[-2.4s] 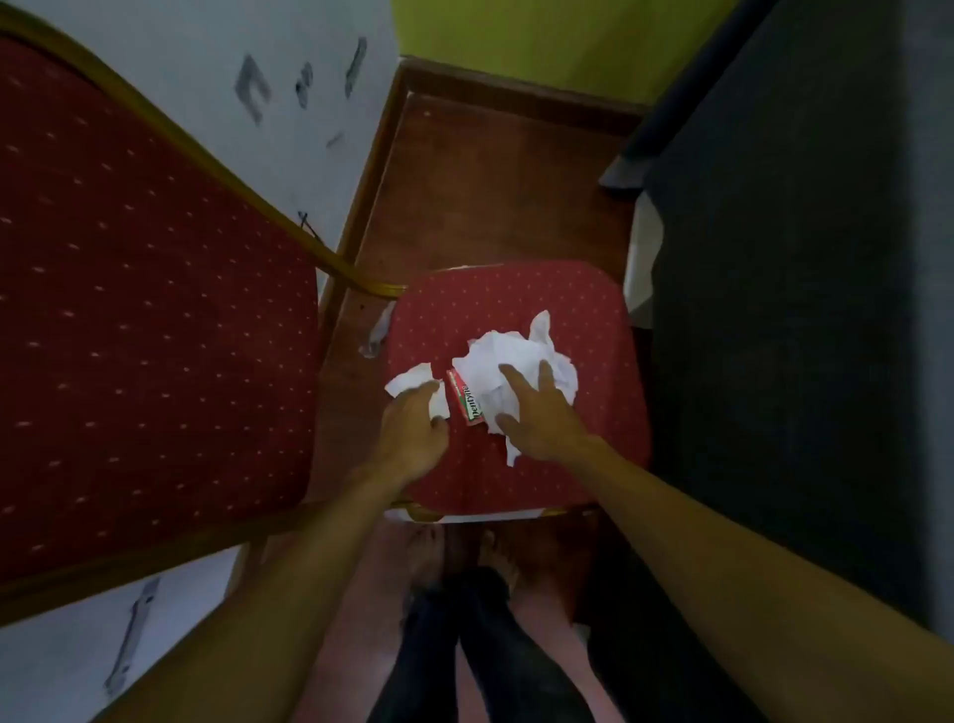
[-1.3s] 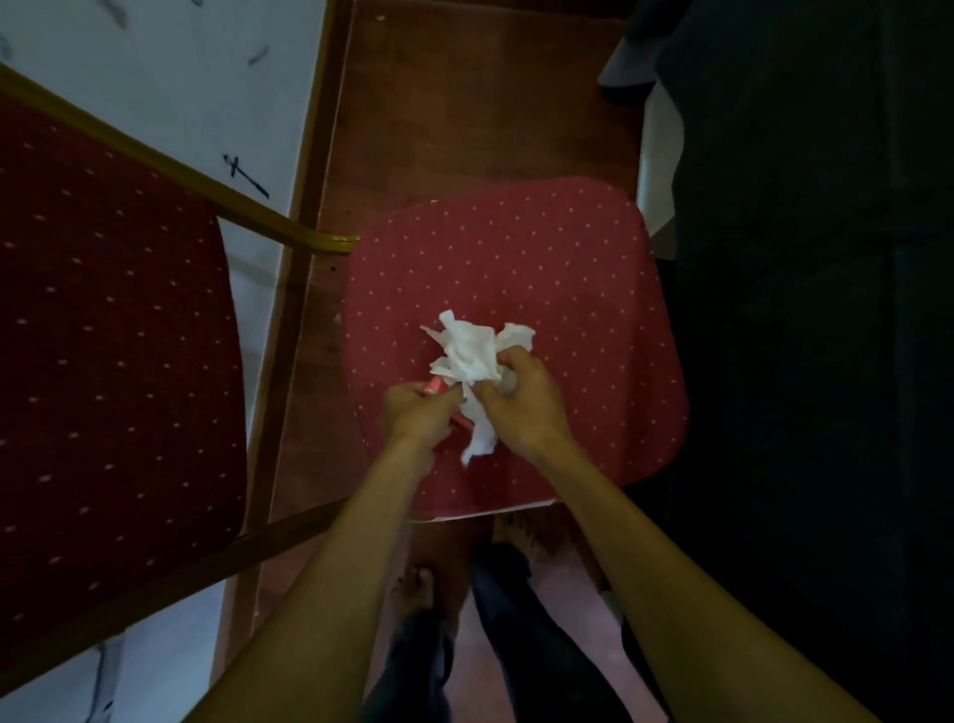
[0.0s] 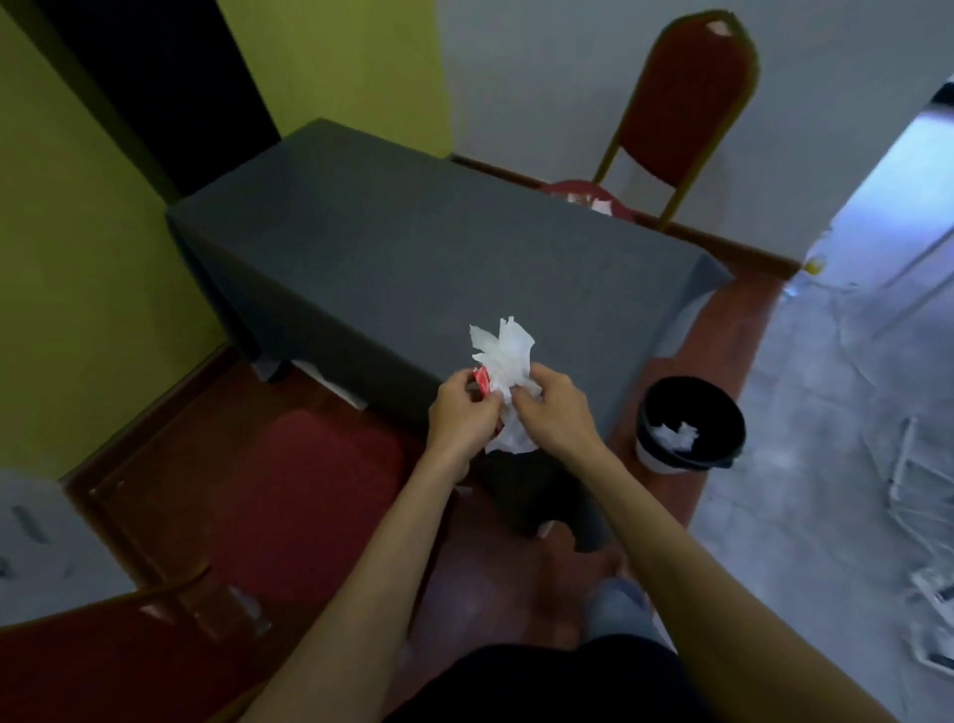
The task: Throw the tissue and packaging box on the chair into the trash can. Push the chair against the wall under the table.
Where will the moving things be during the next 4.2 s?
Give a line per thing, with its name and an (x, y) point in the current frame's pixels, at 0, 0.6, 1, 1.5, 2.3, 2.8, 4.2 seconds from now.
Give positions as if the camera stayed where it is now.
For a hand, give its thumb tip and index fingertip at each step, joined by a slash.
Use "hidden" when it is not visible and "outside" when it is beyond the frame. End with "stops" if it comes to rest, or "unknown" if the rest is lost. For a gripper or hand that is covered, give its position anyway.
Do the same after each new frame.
white tissues and small red box: (504, 376) (720, 340) (738, 380) (702, 417) (690, 431) stops
red padded chair with gold frame: (268, 537) (268, 537) (268, 537) (268, 537) (268, 537) (268, 537) (248, 564)
left hand: (501, 395)/(500, 378) (711, 355)/(716, 342) (733, 384)/(729, 379) (696, 413)/(694, 409) (718, 320)/(717, 311) (468, 364)/(468, 349) outside
right hand: (520, 389)/(504, 386) (725, 356)/(711, 350) (741, 394)/(737, 385) (715, 429)/(717, 421) (737, 335)/(737, 319) (515, 342)/(499, 324) outside

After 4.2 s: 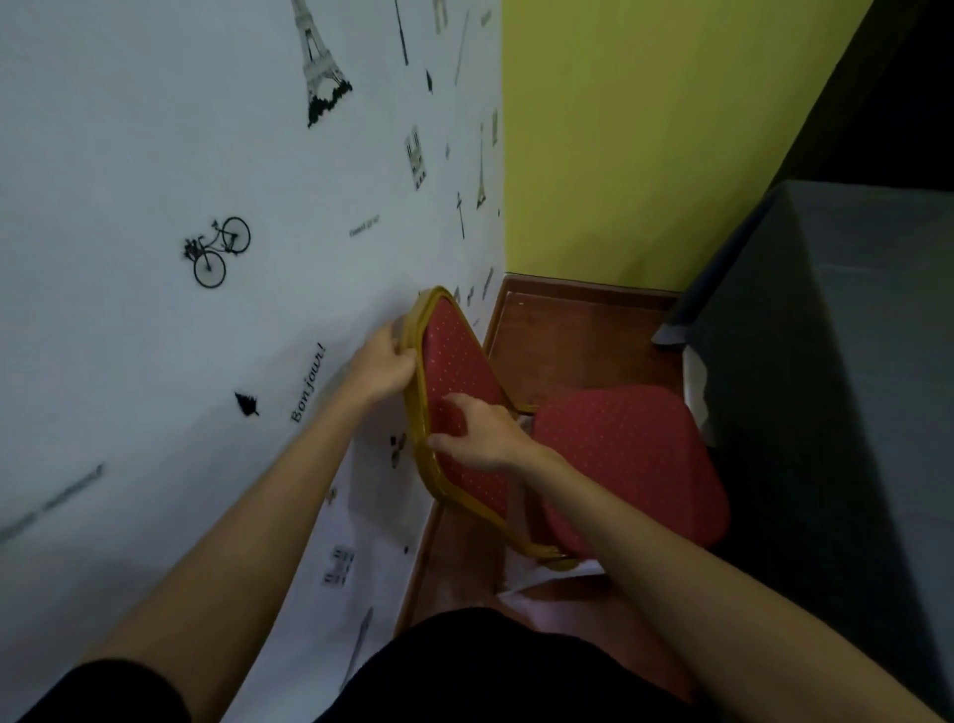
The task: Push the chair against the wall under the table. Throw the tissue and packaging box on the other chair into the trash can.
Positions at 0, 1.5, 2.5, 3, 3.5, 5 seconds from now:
red padded chair with gold frame: (552, 447) (706, 421) (705, 372) (703, 372) (705, 367) (710, 380)
left hand: (413, 356)/(422, 344) (692, 337)/(671, 312) (747, 318)/(730, 300) (749, 322)/(724, 300) (750, 318)/(737, 299) outside
right hand: (429, 438)/(446, 401) (679, 425)/(703, 372) (701, 401)/(741, 365) (702, 402)/(727, 370) (708, 398)/(750, 367) outside

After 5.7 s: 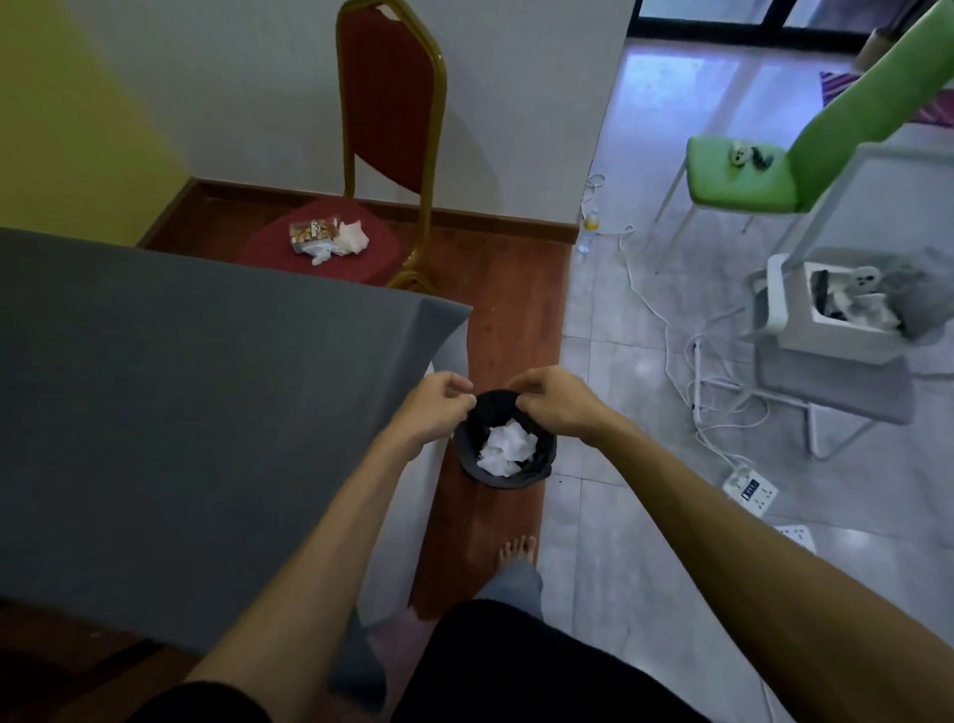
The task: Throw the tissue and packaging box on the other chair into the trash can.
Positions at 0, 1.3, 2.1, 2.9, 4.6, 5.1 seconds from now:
brown snack box and tissues: (328, 239) (328, 239) (328, 239) (325, 243) (435, 332) (512, 391)
left hand: (472, 397)/(473, 389) (499, 229)/(495, 229) (359, 127)/(355, 133) (344, 229)/(318, 240) (438, 303)/(431, 313) (518, 360)/(521, 374)
right hand: (529, 400)/(510, 391) (523, 214)/(511, 215) (375, 115)/(367, 134) (318, 227)/(320, 226) unknown

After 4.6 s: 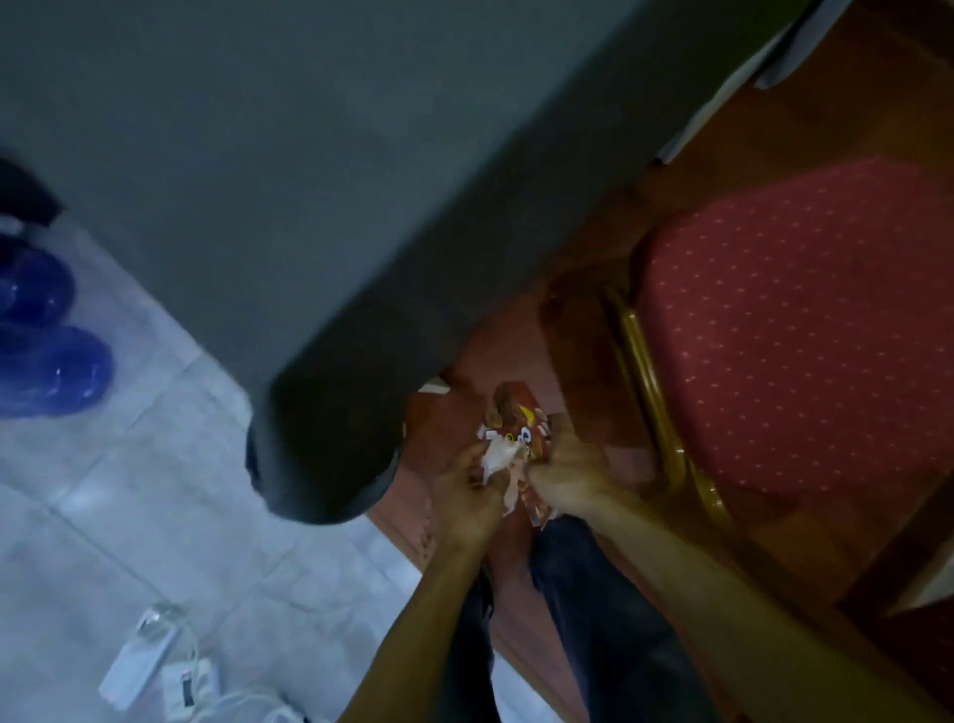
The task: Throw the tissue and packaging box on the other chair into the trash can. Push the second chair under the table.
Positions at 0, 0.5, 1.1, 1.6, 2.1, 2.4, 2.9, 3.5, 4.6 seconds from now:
brown snack box and tissues: (514, 444) (360, 499) (355, 434) (355, 434) (355, 434) (355, 434) (355, 434) (355, 434) hidden
red padded chair with gold frame: (805, 343) (805, 343) (805, 343) (805, 343) (805, 343) (805, 343) hidden hidden outside
left hand: (502, 474)/(498, 448) (313, 541)/(304, 528) (284, 501)/(282, 465) outside unknown

